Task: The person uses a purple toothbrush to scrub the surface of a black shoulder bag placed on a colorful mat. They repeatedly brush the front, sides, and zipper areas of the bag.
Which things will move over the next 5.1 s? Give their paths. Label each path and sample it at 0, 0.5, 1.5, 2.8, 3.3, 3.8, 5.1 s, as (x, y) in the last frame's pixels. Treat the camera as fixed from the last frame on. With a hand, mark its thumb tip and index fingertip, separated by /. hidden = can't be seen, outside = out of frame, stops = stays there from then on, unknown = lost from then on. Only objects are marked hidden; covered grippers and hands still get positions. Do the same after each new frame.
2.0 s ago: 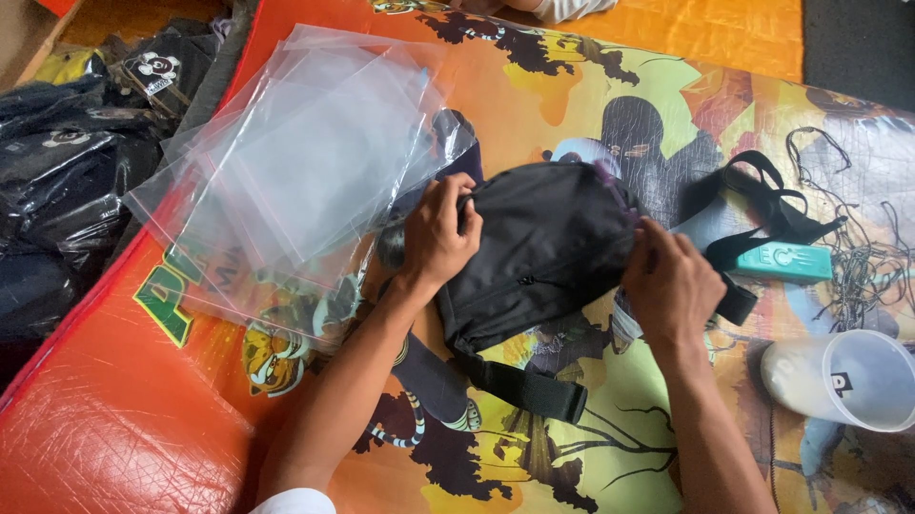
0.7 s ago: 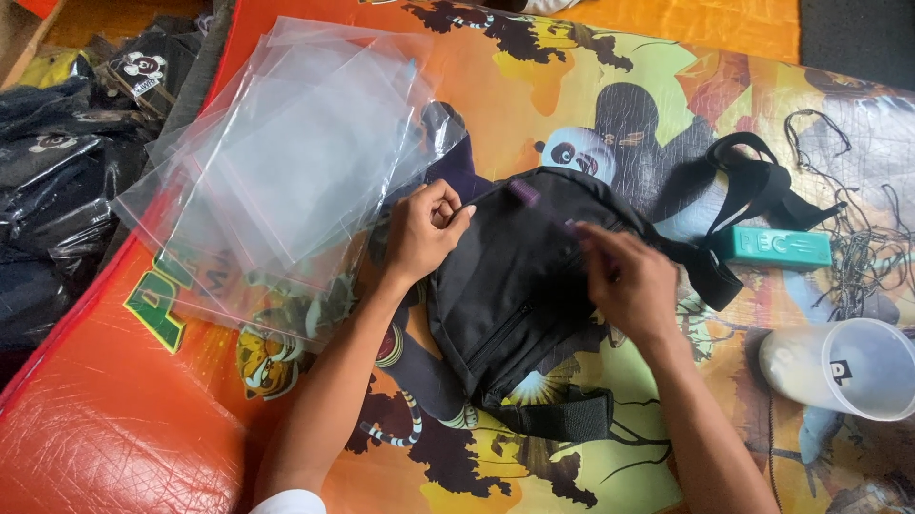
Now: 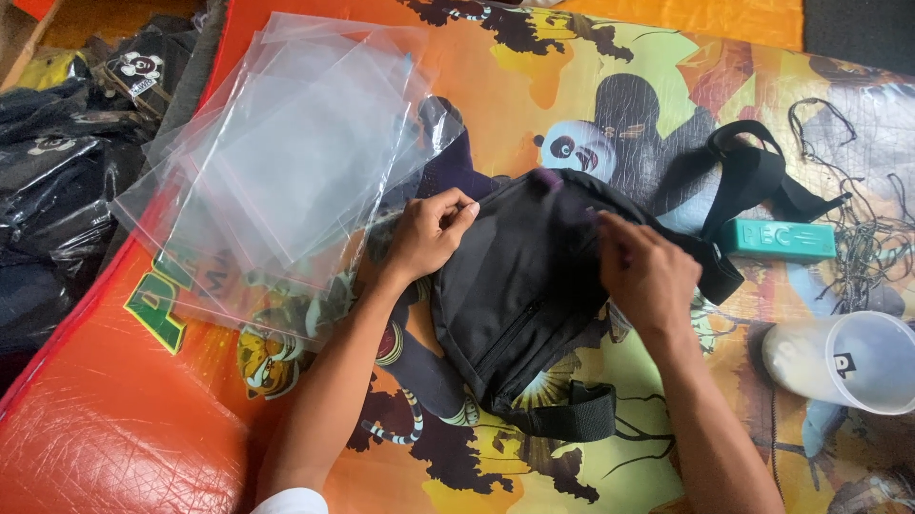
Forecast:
black shoulder bag: (522, 278) (527, 275) (524, 247) (506, 192) (524, 164) (528, 161) (539, 163)
purple toothbrush: (589, 213) (615, 206) (669, 189) (626, 212) (631, 199) (637, 204) (632, 217)
left hand: (471, 206)/(475, 214) (470, 200)/(475, 210) (446, 182)/(451, 188) (558, 306)/(522, 251) (480, 251)/(494, 240) (512, 245)/(495, 231) (479, 203)/(484, 180)
right hand: (608, 231)/(601, 220) (632, 221)/(623, 215) (687, 214)/(683, 203) (643, 226)/(644, 227) (653, 224)/(649, 221) (653, 222)/(658, 223) (656, 239)/(661, 238)

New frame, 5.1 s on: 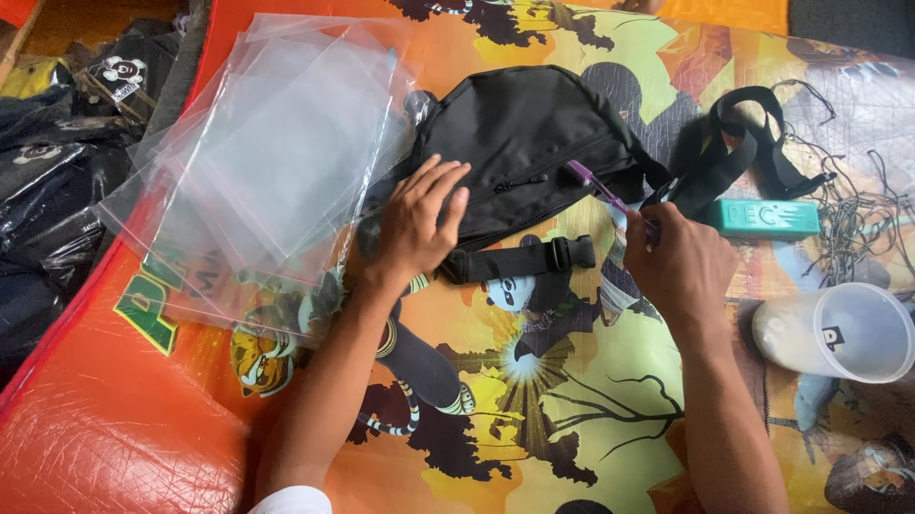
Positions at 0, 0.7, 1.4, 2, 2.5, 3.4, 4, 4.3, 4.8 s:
black shoulder bag: (522, 151) (517, 204) (540, 292) (550, 301) (551, 241) (564, 220) stops
purple toothbrush: (615, 201) (601, 190) (564, 238) (589, 218) (565, 235) (532, 240) (563, 225) (596, 200) (601, 203)
left hand: (465, 192)/(469, 170) (502, 228)/(460, 248) (479, 211)/(485, 200) (486, 222)/(461, 216) (460, 214)/(444, 223) (463, 220)/(457, 219) (462, 218)/(453, 223) (462, 216)/(453, 220) (471, 223)/(462, 215)
right hand: (639, 221)/(645, 221) (628, 214)/(626, 238) (579, 262)/(581, 254) (579, 247)/(611, 251) (580, 245)/(593, 252) (554, 258)/(547, 246) (583, 246)/(576, 232) (618, 219)/(610, 207) (623, 223)/(614, 211)

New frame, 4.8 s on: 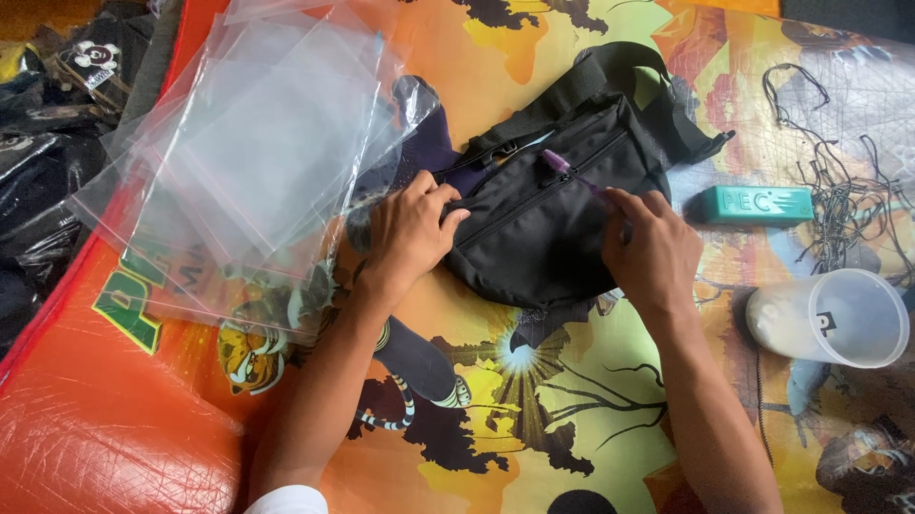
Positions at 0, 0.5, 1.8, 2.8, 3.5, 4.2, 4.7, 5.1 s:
black shoulder bag: (553, 207) (558, 211) (559, 211) (536, 229) (538, 229) (536, 232) (535, 229) (533, 224)
purple toothbrush: (595, 190) (583, 198) (581, 190) (615, 182) (613, 188) (615, 184) (601, 200) (621, 165)
left hand: (463, 213)/(454, 204) (463, 210)/(464, 209) (464, 211)/(456, 216) (478, 212)/(483, 188) (483, 211)/(475, 172) (478, 214)/(459, 217) (468, 199)/(458, 190) (420, 187)/(452, 158)
right hand: (617, 211)/(608, 198) (602, 216)/(595, 205) (601, 213)/(592, 200) (642, 201)/(629, 185) (625, 205)/(616, 196) (642, 201)/(627, 188) (621, 215)/(604, 206) (644, 202)/(628, 182)

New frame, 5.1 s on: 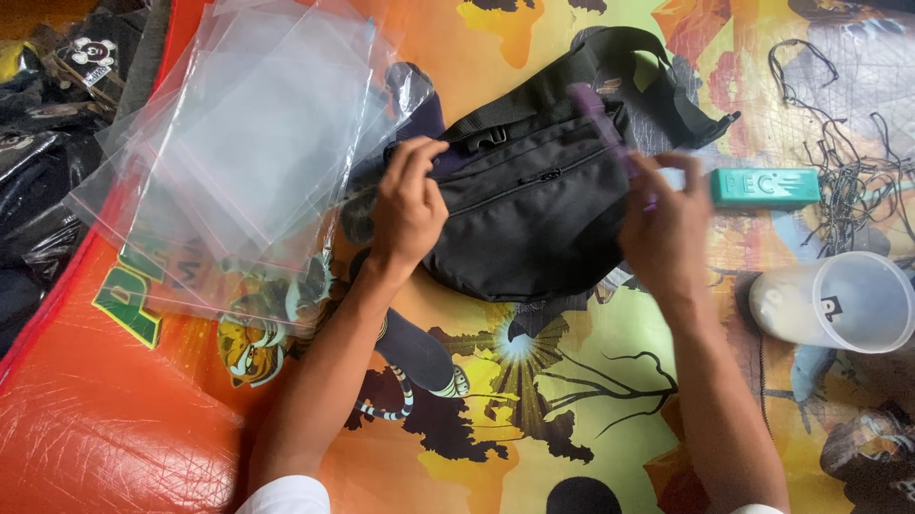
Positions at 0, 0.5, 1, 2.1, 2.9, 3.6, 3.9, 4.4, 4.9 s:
black shoulder bag: (529, 210) (525, 206) (531, 206) (537, 203) (500, 142) (504, 142) (511, 163) (531, 211) (526, 235)
purple toothbrush: (618, 147) (626, 172) (491, 249) (649, 150) (546, 233) (628, 177) (626, 181) (614, 165) (594, 175)
left hand: (414, 175)/(445, 145) (432, 160)/(407, 143) (424, 156)/(420, 154) (472, 205)/(420, 184) (417, 174)/(406, 167) (429, 181)/(415, 168) (431, 200)/(422, 179) (448, 260)/(441, 241) (482, 242)/(478, 179)
right hand: (642, 184)/(625, 164) (654, 205)/(627, 175) (524, 263)/(506, 254) (669, 183)/(657, 157) (581, 256)/(556, 237) (651, 194)/(633, 185) (652, 194)/(635, 185) (639, 183)/(624, 164) (613, 203)/(598, 177)

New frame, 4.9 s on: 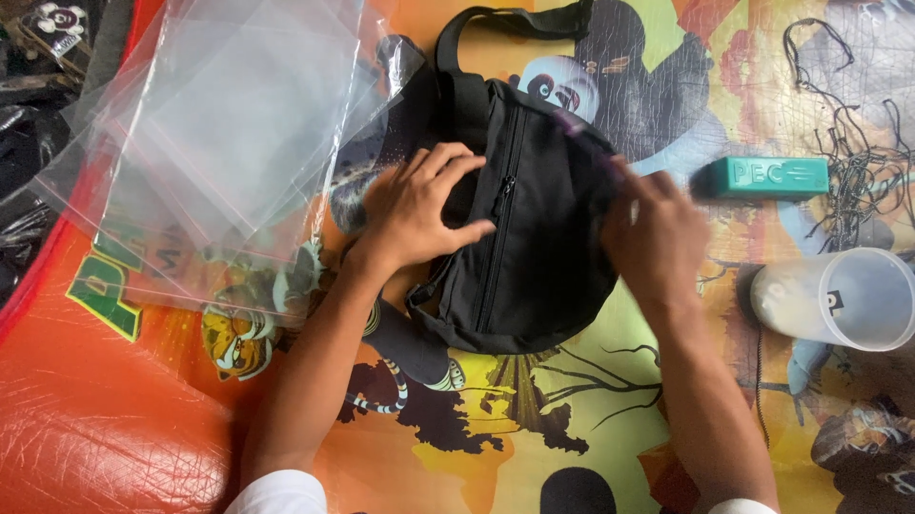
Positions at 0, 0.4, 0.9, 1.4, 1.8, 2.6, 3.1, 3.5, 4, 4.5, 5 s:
black shoulder bag: (532, 221) (527, 214) (591, 172) (494, 181) (546, 192) (564, 181) (566, 163) (565, 164) (564, 162) (560, 156) (557, 153)
purple toothbrush: (606, 158) (626, 148) (757, 137) (469, 390) (479, 308) (577, 179) (583, 138) (566, 149) (555, 154) (581, 149) (604, 136)
left hand: (486, 228)/(483, 161) (408, 159)/(401, 106) (422, 144)/(383, 97) (367, 111)/(458, 82) (459, 135)/(443, 111) (479, 183)/(465, 139) (484, 161)/(447, 138) (485, 159)/(471, 118) (487, 157)/(469, 146) (480, 157)/(457, 129) (469, 137)/(461, 134)
right hand: (625, 189)/(610, 160) (595, 191)/(644, 197) (689, 160)/(712, 174) (498, 318)/(516, 327) (523, 275)/(530, 283) (592, 193)/(589, 181) (595, 171)/(590, 152) (580, 172)/(571, 154) (575, 174)/(563, 160) (604, 166)/(598, 165) (627, 152)/(620, 152)

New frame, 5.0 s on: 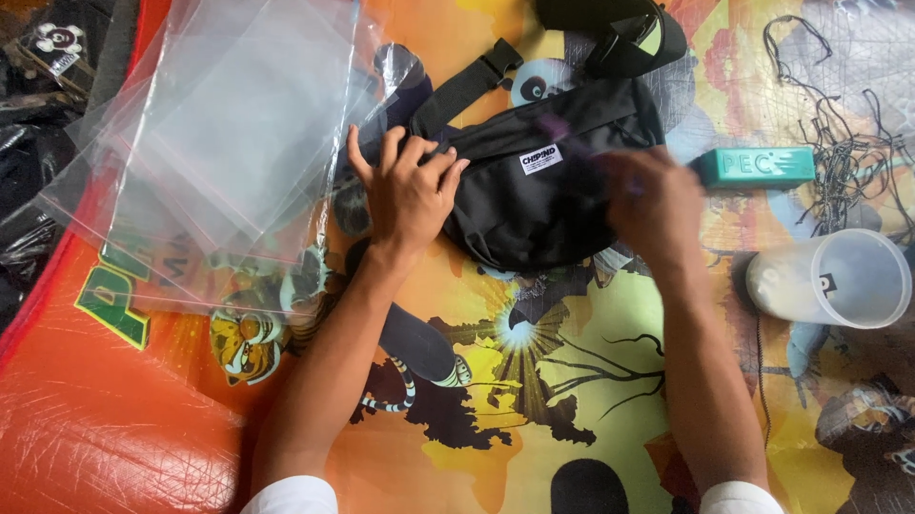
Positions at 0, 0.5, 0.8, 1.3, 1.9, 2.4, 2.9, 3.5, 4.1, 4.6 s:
black shoulder bag: (548, 174) (540, 173) (544, 175) (536, 177) (521, 159) (532, 127) (528, 147) (494, 108) stops
purple toothbrush: (593, 156) (503, 217) (502, 191) (516, 197) (611, 151) (692, 106) (706, 128) (568, 174) (534, 195) (594, 153)
left hand: (461, 161)/(454, 158) (422, 165)/(402, 160) (419, 166)/(408, 184) (407, 155)/(402, 167) (404, 175)/(422, 132) (453, 168)/(427, 181) (497, 234)/(498, 227) (407, 161)/(468, 140) (423, 184)/(429, 145) (432, 178)/(439, 174)
right hand: (616, 171)/(609, 171) (533, 223)/(521, 217) (527, 204)/(516, 197) (544, 203)/(531, 199) (585, 185)/(633, 194) (614, 159)/(628, 114) (628, 154)/(640, 146) (591, 186)/(588, 209) (565, 203)/(565, 222) (619, 164)/(619, 194)

